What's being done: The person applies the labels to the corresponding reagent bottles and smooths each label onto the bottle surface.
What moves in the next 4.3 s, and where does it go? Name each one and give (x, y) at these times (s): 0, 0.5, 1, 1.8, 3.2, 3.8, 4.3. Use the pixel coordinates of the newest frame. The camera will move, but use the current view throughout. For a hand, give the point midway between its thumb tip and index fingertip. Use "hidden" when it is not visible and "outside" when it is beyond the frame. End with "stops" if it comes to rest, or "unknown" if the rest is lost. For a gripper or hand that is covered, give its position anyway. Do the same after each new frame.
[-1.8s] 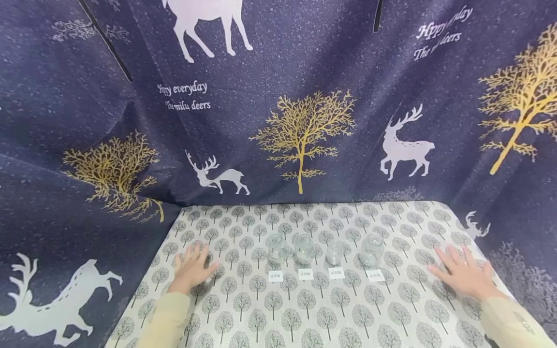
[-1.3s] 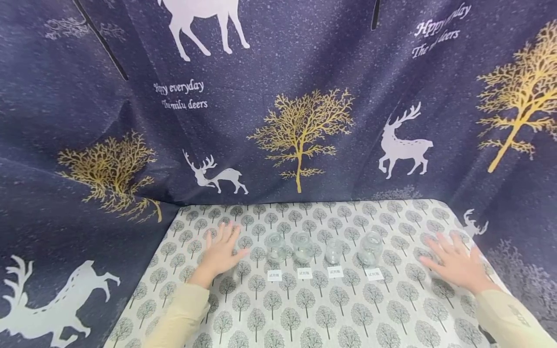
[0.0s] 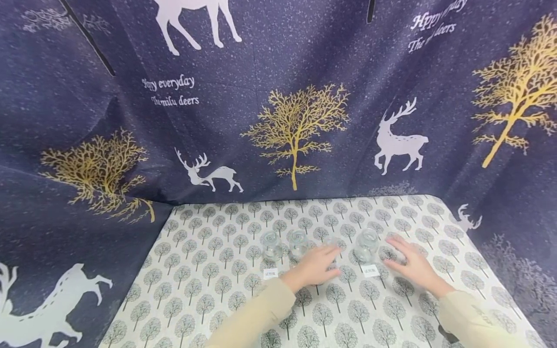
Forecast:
left hand: (344, 260) (359, 269) (364, 270) (365, 271) (366, 266) stops
right hand: (386, 251) (379, 258) (374, 267) stops

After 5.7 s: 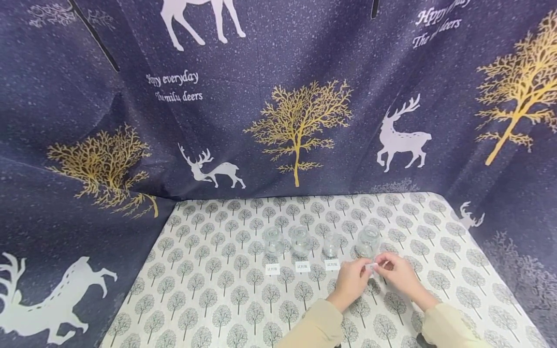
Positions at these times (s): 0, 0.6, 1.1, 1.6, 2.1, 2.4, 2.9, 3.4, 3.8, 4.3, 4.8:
small white label with printed text: (372, 269) (372, 270) (372, 270) (373, 269) (372, 272) (372, 274) (373, 273) (379, 270) (386, 271) (385, 273) (378, 269)
left hand: (372, 266) (373, 267) (373, 267) (372, 260) (373, 265) (372, 266) (373, 268) (371, 267) (375, 273) (364, 273) (370, 264)
right hand: (374, 267) (374, 264) (376, 265) (378, 268) (375, 270) (375, 271) (376, 271) (386, 268) (391, 267) (386, 269) (380, 268)

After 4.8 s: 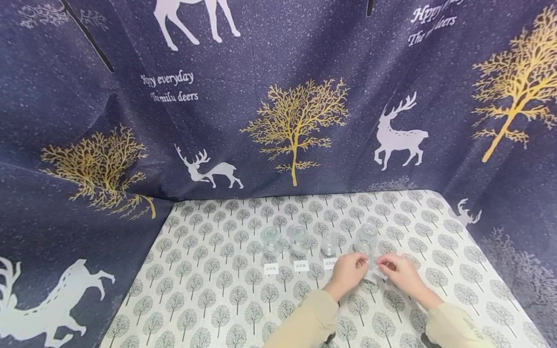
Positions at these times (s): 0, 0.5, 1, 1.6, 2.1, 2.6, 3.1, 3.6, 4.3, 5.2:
small white label with printed text: (376, 268) (376, 268) (373, 262) (370, 254) stops
left hand: (368, 263) (373, 270) (368, 263) (366, 255) (365, 253) (365, 251) (365, 251) (365, 250) (361, 246) (365, 238)
right hand: (378, 266) (376, 266) (379, 259) (376, 252) (376, 249) (376, 249) (376, 248) (372, 238) stops

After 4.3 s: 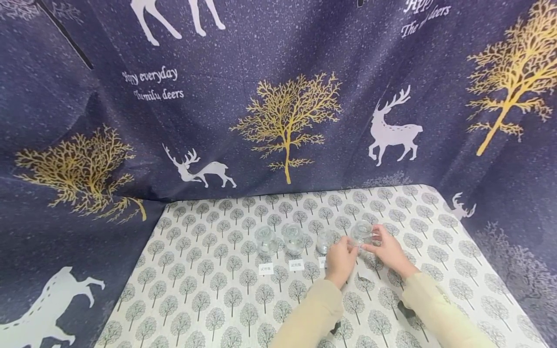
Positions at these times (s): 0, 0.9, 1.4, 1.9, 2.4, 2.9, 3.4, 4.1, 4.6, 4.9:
left hand: (356, 244) (360, 236) (356, 236) (359, 238) (357, 237) (359, 238) (360, 238) (345, 250) (325, 257) (323, 261)
right hand: (366, 236) (369, 236) (370, 237) (365, 239) (370, 238) (371, 239) (369, 238) (365, 247) (333, 260) (327, 260)

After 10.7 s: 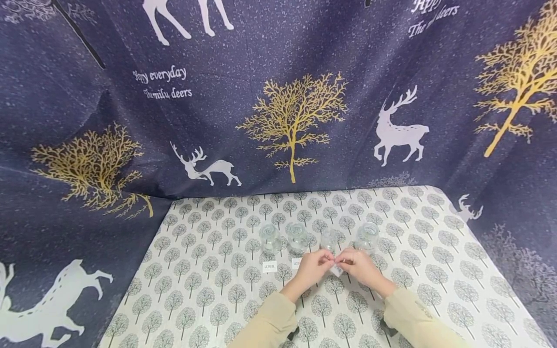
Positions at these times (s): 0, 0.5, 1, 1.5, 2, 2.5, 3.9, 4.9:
small white label with printed text: (336, 269) (337, 269) (337, 269) (338, 269) (336, 263) (344, 260) (339, 268) (332, 253)
right hand: (335, 266) (334, 266) (335, 266) (337, 266) (338, 266) (346, 258) (337, 264) (336, 253)

